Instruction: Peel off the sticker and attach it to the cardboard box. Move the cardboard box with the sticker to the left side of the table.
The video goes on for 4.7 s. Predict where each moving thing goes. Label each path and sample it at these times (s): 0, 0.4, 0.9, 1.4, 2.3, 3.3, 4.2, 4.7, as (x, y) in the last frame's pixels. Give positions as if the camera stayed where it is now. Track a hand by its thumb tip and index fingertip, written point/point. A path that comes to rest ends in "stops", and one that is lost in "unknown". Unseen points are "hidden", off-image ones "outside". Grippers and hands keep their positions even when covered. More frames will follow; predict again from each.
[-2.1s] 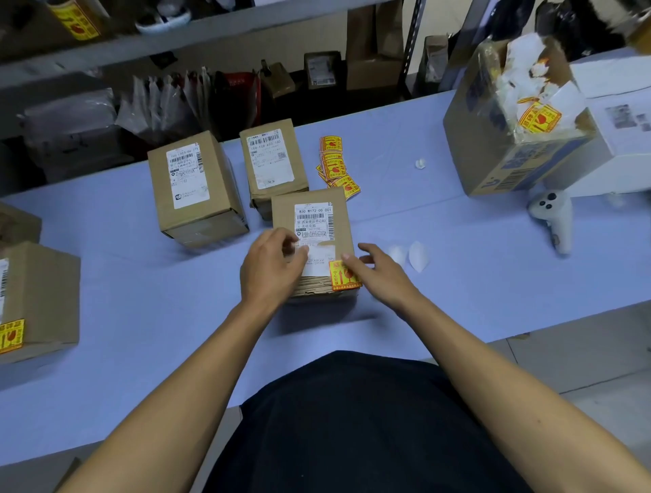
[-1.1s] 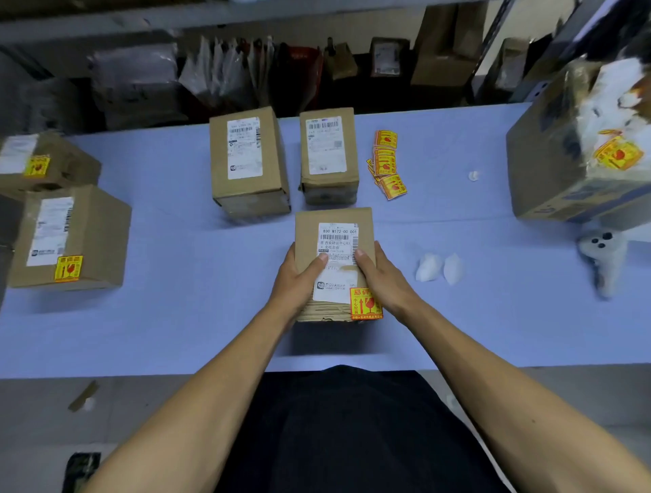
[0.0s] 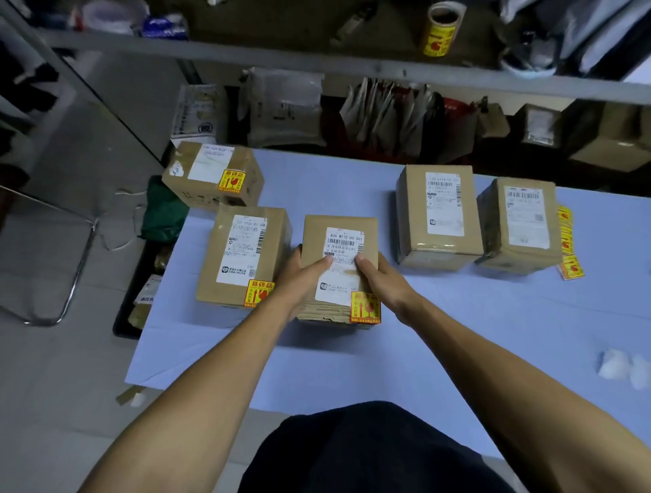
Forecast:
cardboard box with crumpled edge: (341, 268) (341, 244) (339, 245) (334, 245) stops
large taped cardboard box: (439, 215) (439, 215) (439, 215) (439, 215) (435, 218) (454, 289) (542, 328) (544, 314)
left hand: (331, 259)/(325, 248) (332, 228)/(330, 222) (343, 232)/(327, 204) (438, 239)/(435, 207) (443, 206)/(426, 177) (462, 279)/(427, 238) (563, 320)/(527, 277) (573, 304)/(535, 266)
right hand: (354, 255)/(356, 257) (356, 226)/(357, 232) (392, 240)/(400, 212) (486, 250)/(494, 221) (466, 203)/(470, 200) (493, 286)/(497, 264) (596, 330)/(596, 312) (601, 314)/(599, 296)

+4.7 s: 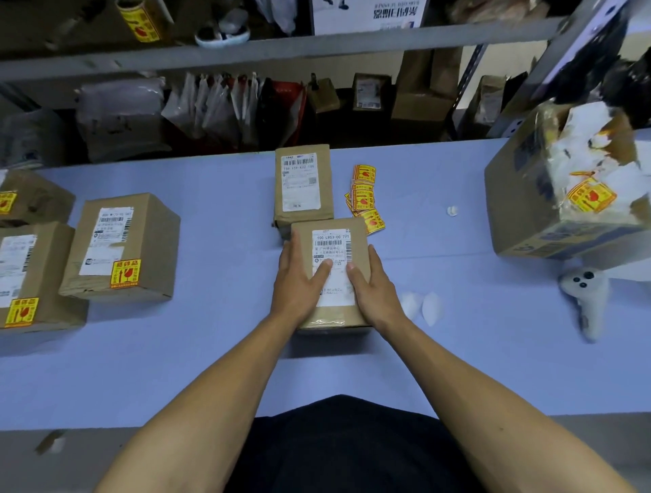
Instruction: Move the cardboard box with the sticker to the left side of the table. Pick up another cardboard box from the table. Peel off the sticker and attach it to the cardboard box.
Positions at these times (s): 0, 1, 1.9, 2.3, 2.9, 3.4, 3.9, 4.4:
yellow fragile sticker: (371, 221) (371, 220) (379, 228) (354, 248) (321, 238) (320, 236) (341, 239) (336, 250)
left hand: (326, 258)/(293, 228) (350, 252)/(343, 220) (346, 249)/(345, 226) (339, 247)/(342, 248) (330, 242)/(334, 238) (329, 240)/(333, 236) (344, 243)/(321, 226) (335, 254)/(340, 257)
right hand: (351, 262)/(367, 244) (366, 225)/(384, 222) (382, 235)/(381, 232) (359, 251)/(360, 250) (339, 255)/(337, 260) (339, 249)/(335, 257) (354, 245)/(346, 253) (338, 250)/(341, 263)

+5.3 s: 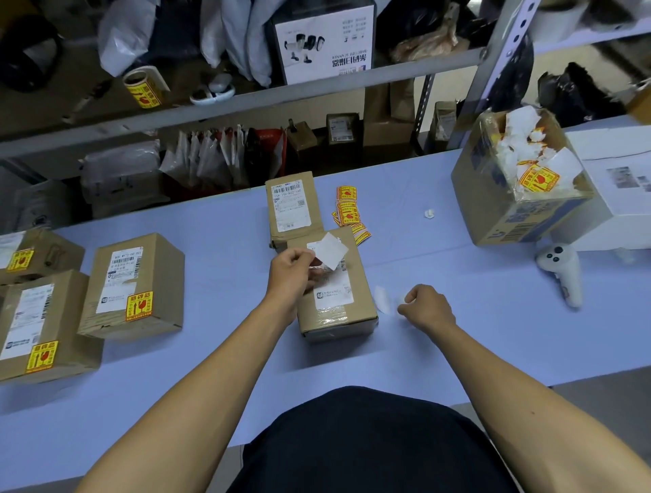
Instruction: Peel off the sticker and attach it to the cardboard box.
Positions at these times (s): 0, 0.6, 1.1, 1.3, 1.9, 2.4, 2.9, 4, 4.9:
yellow fragile sticker: (328, 250) (336, 255) (346, 271) (342, 270) (332, 272) (338, 255) (331, 246) (358, 300) (361, 306)
left hand: (309, 254)/(315, 256) (324, 266)/(327, 266) (336, 264)/(338, 267) (336, 271)/(333, 267) (328, 267)/(329, 247) (306, 244)/(309, 247) (325, 250)/(330, 249) (344, 303)/(346, 310) (348, 304)/(339, 308)
right hand: (406, 310)/(409, 307) (350, 267)/(349, 266) (352, 265)/(351, 265) (351, 265)/(348, 264) (341, 264)/(339, 248) (348, 260)/(350, 257) (351, 252)/(343, 255) (370, 295)/(371, 299) (373, 301)/(375, 308)

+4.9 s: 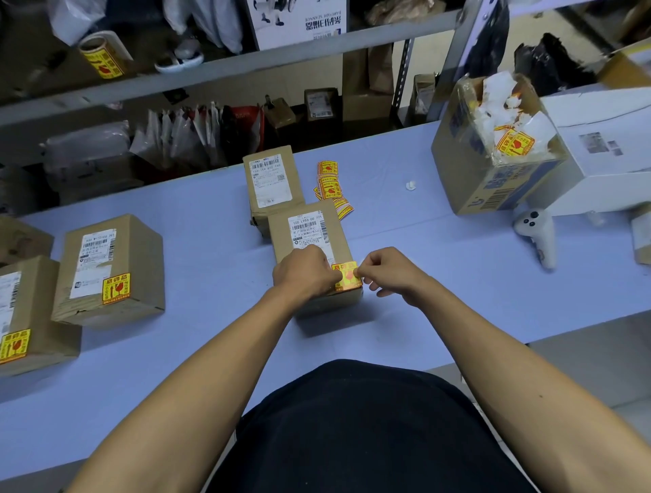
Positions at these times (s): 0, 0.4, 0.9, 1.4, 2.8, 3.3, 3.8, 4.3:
large taped cardboard box: (314, 254) (314, 254) (314, 254) (310, 250) (195, 227) (202, 228) (195, 224) (195, 227)
yellow fragile sticker: (346, 276) (345, 276) (346, 276) (345, 281) (227, 246) (227, 249) (214, 239) hidden
left hand: (333, 274)/(323, 278) (321, 269)/(308, 277) (302, 253)/(267, 226) (294, 247)/(279, 241) (168, 218)/(170, 218) (169, 217)/(167, 216) (192, 204)/(180, 180) (258, 189)/(251, 167)
right hand: (357, 270)/(360, 277) (334, 266)/(355, 266) (332, 240)/(350, 223) (319, 236)/(333, 227) (188, 204)/(208, 204) (195, 207)/(224, 196) (232, 200)/(238, 174) (291, 190)/(292, 163)

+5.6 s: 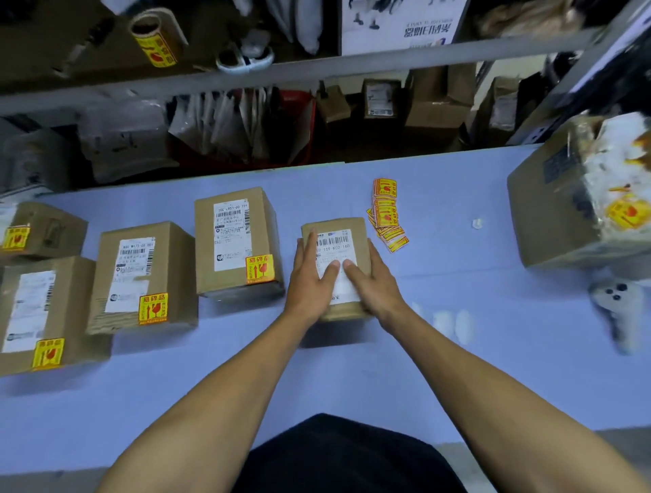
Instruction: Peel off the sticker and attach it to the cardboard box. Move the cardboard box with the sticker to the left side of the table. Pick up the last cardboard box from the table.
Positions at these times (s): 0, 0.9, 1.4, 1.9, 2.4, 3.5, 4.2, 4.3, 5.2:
small cardboard box: (338, 268) (346, 294) stops
yellow fragile sticker: (396, 240) (396, 240) (396, 240) (396, 240) (385, 223) (360, 265) (367, 280) (367, 280) (364, 288)
left hand: (334, 259)/(312, 229) (338, 288)/(316, 257) (344, 279)/(323, 249) (357, 269)/(343, 240) (356, 271)/(344, 243) (351, 260)/(354, 265) (352, 274)/(354, 276) (358, 277)/(360, 281) (361, 281)/(364, 280)
right hand: (345, 262)/(362, 240) (358, 287)/(367, 265) (377, 274)/(380, 259) (389, 236)/(391, 217) (388, 230)/(391, 222) (393, 276)/(382, 248) (370, 288)/(368, 290) (371, 286)/(369, 289) (385, 273)/(381, 278)

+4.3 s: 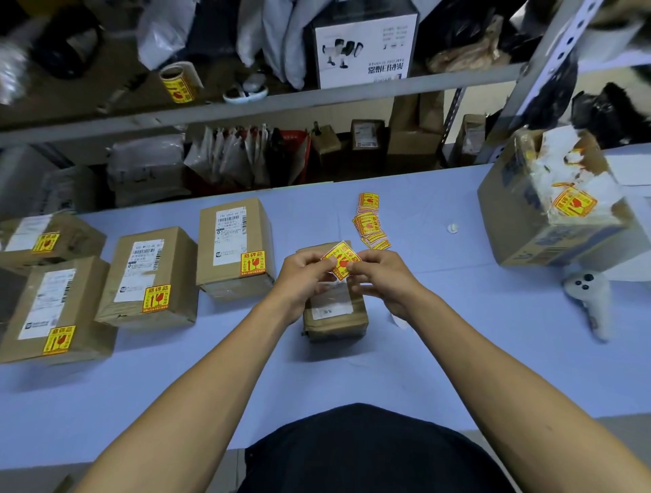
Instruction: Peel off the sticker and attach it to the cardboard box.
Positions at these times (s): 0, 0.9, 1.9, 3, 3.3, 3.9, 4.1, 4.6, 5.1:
left hand: (335, 259)/(336, 261) (336, 259)/(339, 259) (337, 257)/(346, 251) (337, 260)/(342, 256) (338, 256)/(343, 254) (337, 256)/(343, 255) (338, 257)/(346, 256) stops
right hand: (346, 265)/(344, 266) (356, 250)/(353, 255) (345, 253)/(341, 259) (347, 257)/(340, 264) (350, 256)/(343, 263) (350, 256)/(343, 263) (351, 256)/(345, 263) (353, 256)/(347, 264) (354, 257)/(350, 266)

